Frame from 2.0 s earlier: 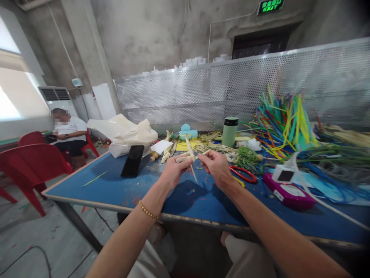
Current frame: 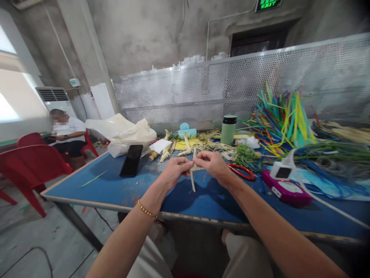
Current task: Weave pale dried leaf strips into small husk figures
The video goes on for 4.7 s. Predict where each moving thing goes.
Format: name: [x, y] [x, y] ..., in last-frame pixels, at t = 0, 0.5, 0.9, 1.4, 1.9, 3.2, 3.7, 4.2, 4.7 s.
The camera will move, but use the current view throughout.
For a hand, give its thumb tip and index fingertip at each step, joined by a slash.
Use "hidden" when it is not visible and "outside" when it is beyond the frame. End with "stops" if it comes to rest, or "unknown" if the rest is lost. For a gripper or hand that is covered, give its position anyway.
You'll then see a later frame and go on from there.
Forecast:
pale woven leaf strip piece: [193, 165] [194, 166] [190, 160] [190, 160] [188, 161] [190, 159] stops
left hand: [196, 163]/[192, 168] [199, 168]/[195, 173] [192, 157]/[191, 162] [193, 159]/[191, 163] [190, 156]/[188, 160] [194, 160]/[191, 163] [196, 162]/[189, 160] [193, 158]/[191, 161] [192, 160]/[187, 163]
right hand: [193, 160]/[197, 165] [193, 159]/[195, 165] [191, 156]/[195, 163] [190, 156]/[197, 163] [187, 165]/[192, 170] [189, 163]/[192, 169] [190, 161]/[191, 160] [191, 157]/[194, 156] [190, 157]/[193, 156]

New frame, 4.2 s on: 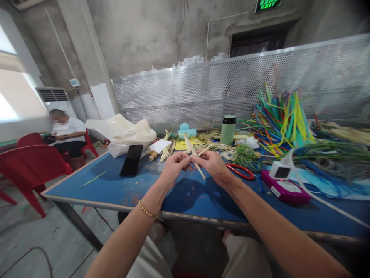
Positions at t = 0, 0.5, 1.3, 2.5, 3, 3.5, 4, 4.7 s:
pale woven leaf strip piece: [193, 158] [192, 157] [193, 158] [195, 163] [196, 167] [193, 161] stops
left hand: [193, 158]/[191, 161] [192, 160]/[187, 162] [191, 161]/[188, 164] [199, 163]/[197, 167] [202, 168]/[198, 173] [194, 158]/[193, 164] [198, 162]/[192, 166] [198, 164]/[192, 169]
right hand: [191, 157]/[194, 156] [190, 157]/[193, 156] [191, 157]/[194, 157] [193, 158]/[196, 160] [192, 159]/[195, 162] [192, 155]/[198, 162] stops

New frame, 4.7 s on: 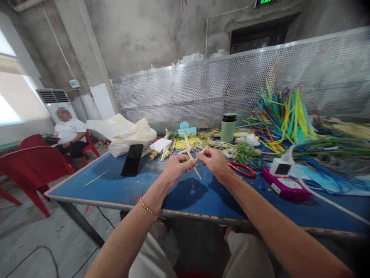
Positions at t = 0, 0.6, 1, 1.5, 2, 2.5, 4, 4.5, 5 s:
left hand: [197, 162]/[192, 167] [196, 159]/[196, 163] [197, 162]/[193, 165] [200, 165]/[195, 169] [199, 163]/[195, 165] [200, 164]/[196, 170] [193, 159]/[188, 161] [191, 158]/[188, 160] [194, 158]/[191, 161]
right hand: [193, 152]/[201, 160] [193, 155]/[195, 159] [192, 157]/[194, 160] [192, 157]/[194, 160] [195, 153]/[196, 158] [195, 153]/[197, 158] [191, 159]/[194, 161] [194, 160]/[193, 159] [194, 159]/[194, 160]

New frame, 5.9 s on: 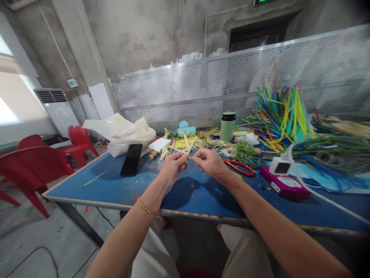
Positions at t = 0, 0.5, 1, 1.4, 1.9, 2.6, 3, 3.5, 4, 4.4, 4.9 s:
pale woven leaf strip piece: [188, 156] [193, 158] [197, 164] [194, 163] [195, 164] [197, 164] [194, 162] [187, 156] stops
left hand: [191, 155]/[187, 162] [196, 160]/[193, 165] [199, 165]/[195, 169] [196, 161]/[196, 164] [199, 165]/[196, 168] [199, 166]/[198, 168] [198, 163]/[196, 165] [189, 154]/[187, 153] [191, 156]/[187, 154] [192, 156]/[190, 157] [189, 155]/[187, 160]
right hand: [192, 158]/[195, 161] [195, 154]/[198, 159] [194, 153]/[196, 158] [193, 155]/[196, 159] [193, 157]/[196, 159] [192, 155]/[196, 158] [196, 146]/[197, 153] [188, 159]/[193, 169] [189, 162]/[192, 168] [188, 160]/[191, 163] [186, 162]/[191, 167]

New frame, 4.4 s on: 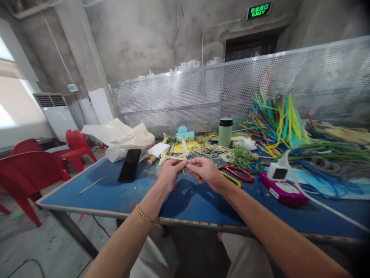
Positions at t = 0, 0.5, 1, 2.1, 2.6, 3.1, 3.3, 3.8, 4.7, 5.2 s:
pale woven leaf strip piece: [185, 161] [184, 163] [183, 165] [189, 156] [188, 158] [190, 154] [189, 154] [190, 153] [191, 155] [191, 156]
left hand: [190, 162]/[188, 163] [187, 161]/[186, 166] [187, 160]/[183, 167] [198, 151]/[193, 155] [192, 154]/[190, 155] [195, 152]/[191, 155] [194, 154]/[190, 157] [194, 154]/[191, 156] [196, 157]/[194, 158] [197, 157]/[193, 159]
right hand: [187, 166]/[189, 169] [185, 168]/[189, 173] [184, 171]/[189, 176] [187, 145]/[190, 156] [198, 142]/[198, 149] [192, 153]/[193, 157] [191, 155]/[192, 159] [195, 150]/[197, 154] stops

